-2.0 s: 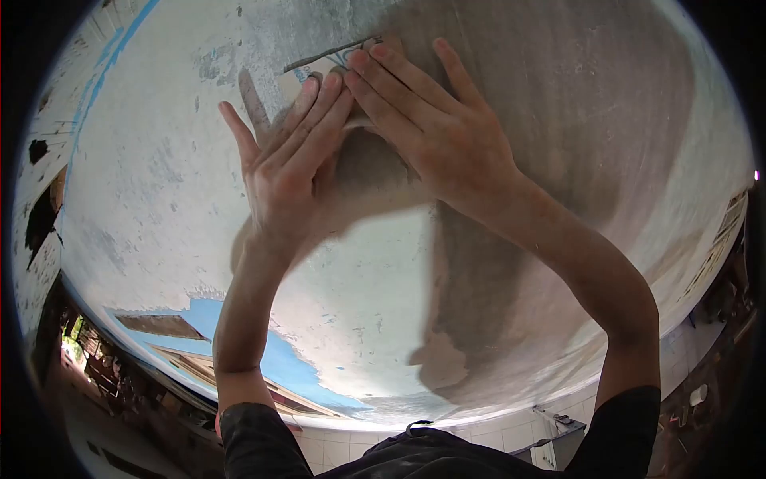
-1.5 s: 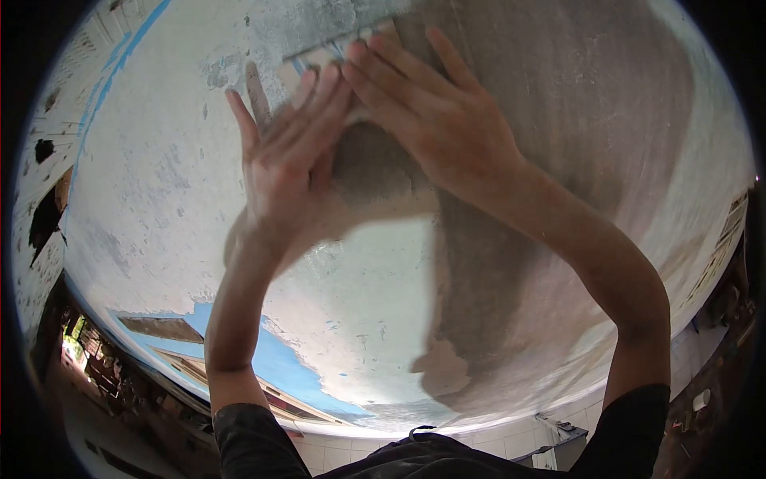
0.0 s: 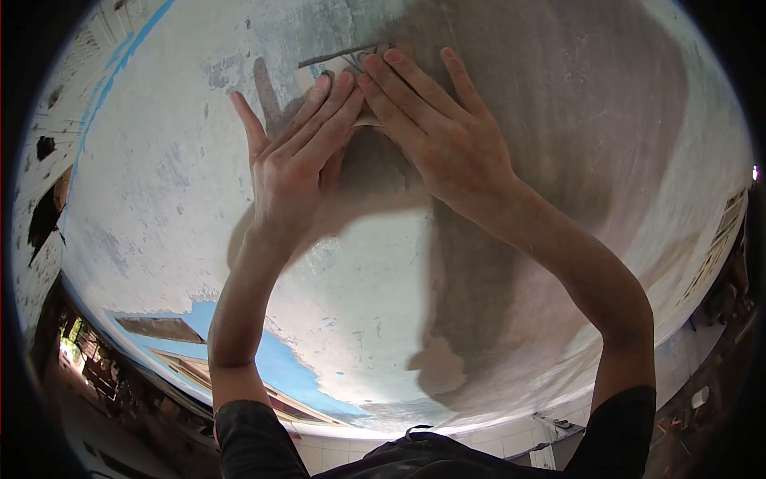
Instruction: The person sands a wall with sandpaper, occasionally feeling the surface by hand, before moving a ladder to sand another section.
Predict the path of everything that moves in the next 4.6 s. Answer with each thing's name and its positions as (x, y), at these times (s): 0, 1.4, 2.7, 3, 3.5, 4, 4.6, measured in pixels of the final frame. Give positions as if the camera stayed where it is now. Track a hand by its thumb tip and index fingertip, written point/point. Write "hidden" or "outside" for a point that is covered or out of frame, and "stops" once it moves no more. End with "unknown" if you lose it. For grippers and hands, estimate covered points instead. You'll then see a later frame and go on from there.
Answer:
folded brown sandpaper sheet: (356, 86) (375, 220) (371, 176) (376, 167) (387, 155) (399, 137) (412, 160)
left hand: (345, 135)/(365, 100) (365, 244)/(377, 225) (366, 211)/(376, 188) (364, 202)/(379, 179) (376, 191)/(390, 167) (394, 182)/(403, 154) (405, 202)/(415, 175)
right hand: (398, 135)/(373, 94) (400, 243)/(384, 217) (406, 211)/(386, 179) (412, 207)/(390, 175) (422, 197)/(399, 164) (434, 181)/(412, 147) (440, 197)/(424, 162)

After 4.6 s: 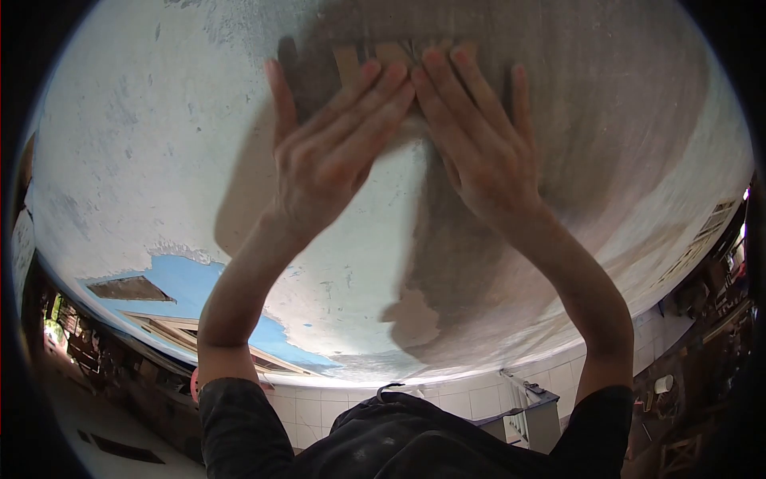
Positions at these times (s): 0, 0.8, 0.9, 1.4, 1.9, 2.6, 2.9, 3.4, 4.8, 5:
folded brown sandpaper sheet: (405, 79) (401, 70) (401, 116) (387, 160) (373, 168) (373, 96) (380, 78) (394, 117) (374, 158) (367, 115)
left hand: (391, 129)/(407, 97) (383, 114)/(406, 85) (384, 153)/(404, 126) (371, 190)/(385, 167) (355, 192)/(370, 173) (354, 148)/(373, 123) (365, 128)/(383, 98) (380, 152)/(395, 128) (354, 184)/(371, 164) (352, 156)/(369, 128)
right hand: (435, 127)/(420, 82) (426, 122)/(415, 78) (424, 154)/(413, 115) (415, 189)/(398, 153) (397, 199)/(381, 166) (401, 152)/(383, 112) (411, 133)/(394, 87) (418, 157)/(406, 116) (361, 241)/(383, 151) (348, 209)/(380, 107)

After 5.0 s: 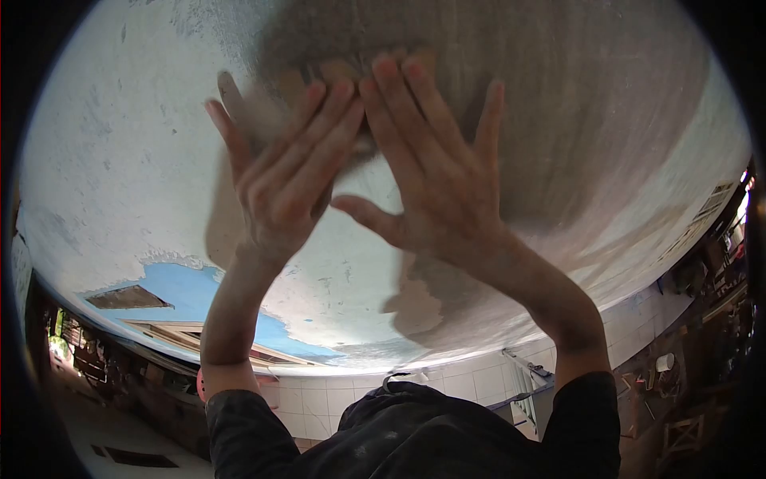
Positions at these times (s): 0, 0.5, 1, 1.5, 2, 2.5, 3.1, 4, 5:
folded brown sandpaper sheet: (359, 101) (379, 136) (358, 157) (356, 164) (372, 180) (388, 184) (393, 111) (440, 115) (385, 171)
left hand: (344, 147)/(361, 114) (364, 187)/(376, 140) (385, 220)/(353, 156) (384, 227)/(349, 171) (400, 238)/(368, 182) (408, 238)/(378, 184) (422, 190)/(386, 127) (457, 193)/(432, 127) (401, 231)/(374, 174)
right hand: (342, 206)/(373, 91) (357, 225)/(386, 123) (348, 251)/(368, 147) (368, 233)/(368, 159) (381, 237)/(380, 169) (397, 235)/(395, 173) (403, 182)/(405, 109) (451, 191)/(454, 114) (370, 242)/(385, 164)

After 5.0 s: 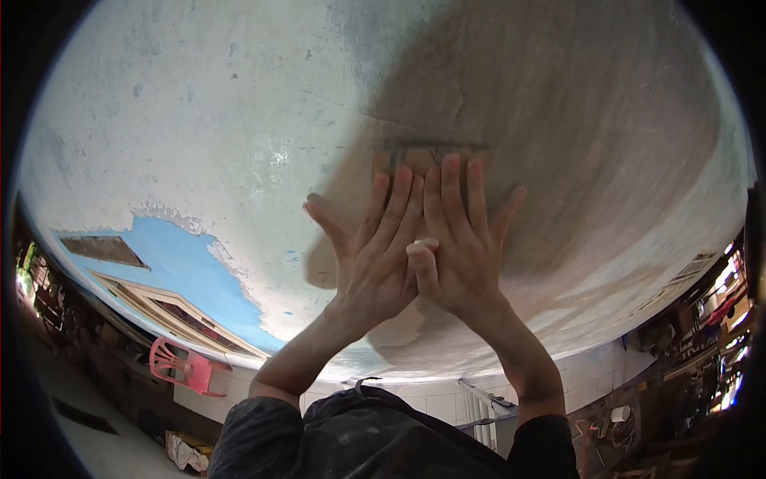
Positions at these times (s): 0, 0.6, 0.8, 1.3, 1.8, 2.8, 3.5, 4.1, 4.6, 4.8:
folded brown sandpaper sheet: (429, 180) (395, 97) (392, 134) (394, 139) (420, 132) (483, 172) (395, 272) (388, 279) (439, 346) (432, 368)
left hand: (429, 239)/(415, 180) (409, 186)/(385, 114) (409, 202)/(380, 136) (413, 218)/(385, 151) (435, 207)/(406, 134) (479, 234)/(469, 173) (409, 313)/(381, 274) (396, 295)/(393, 275) (430, 353)/(432, 346) (431, 357)/(432, 355)
right hand: (402, 242)/(429, 174) (377, 180)/(403, 102) (378, 212)/(397, 137) (382, 223)/(404, 148) (404, 210)/(429, 138) (475, 229)/(490, 171) (398, 310)/(406, 273) (451, 377)/(447, 373) (452, 378)/(465, 360) (441, 376)/(447, 359)

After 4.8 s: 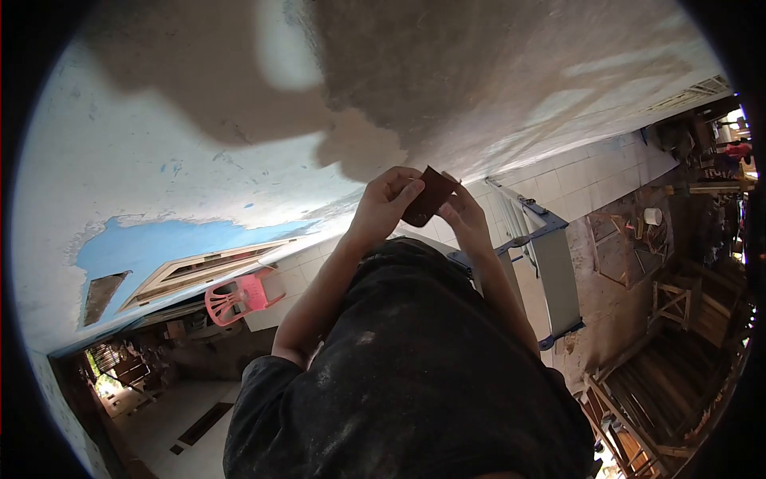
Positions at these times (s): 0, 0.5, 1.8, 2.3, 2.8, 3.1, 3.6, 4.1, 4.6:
folded brown sandpaper sheet: (429, 196) (466, 170) outside hidden outside outside outside outside (217, 22)
left hand: (419, 184)/(421, 179) (234, 183)/(198, 185) (275, 151)/(179, 177) (278, 153)/(181, 174) (271, 154)/(193, 164) (275, 147)/(192, 154) (280, 148)/(195, 150) (285, 152)/(194, 154) (291, 156)/(195, 155)
right hand: (442, 205)/(446, 177) (478, 166)/(474, 161) unknown

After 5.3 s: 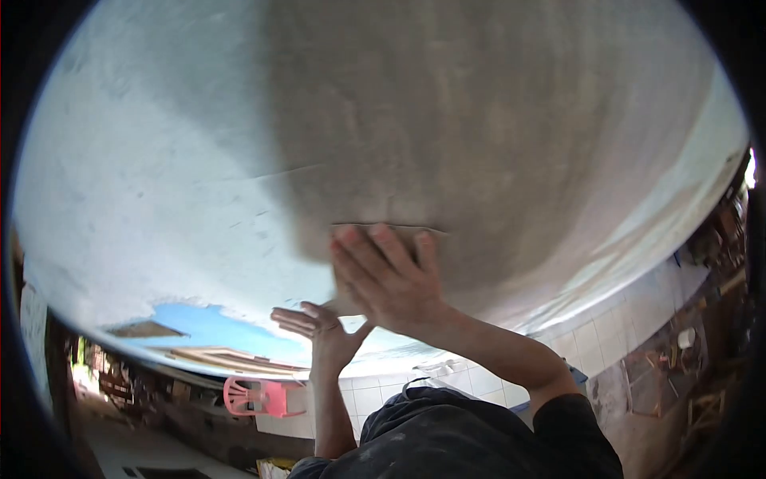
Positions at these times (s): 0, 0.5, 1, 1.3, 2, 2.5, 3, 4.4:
folded brown sandpaper sheet: (383, 256) (389, 255) (408, 257) (415, 253) (425, 218) (415, 246) (414, 235) (418, 230)
right hand: (347, 280)/(335, 243) (359, 277)/(343, 243) (385, 272)/(364, 244) (385, 267)/(371, 234) (389, 240)/(377, 200) (384, 265)/(364, 237) (374, 264)/(360, 223) (363, 269)/(382, 203)

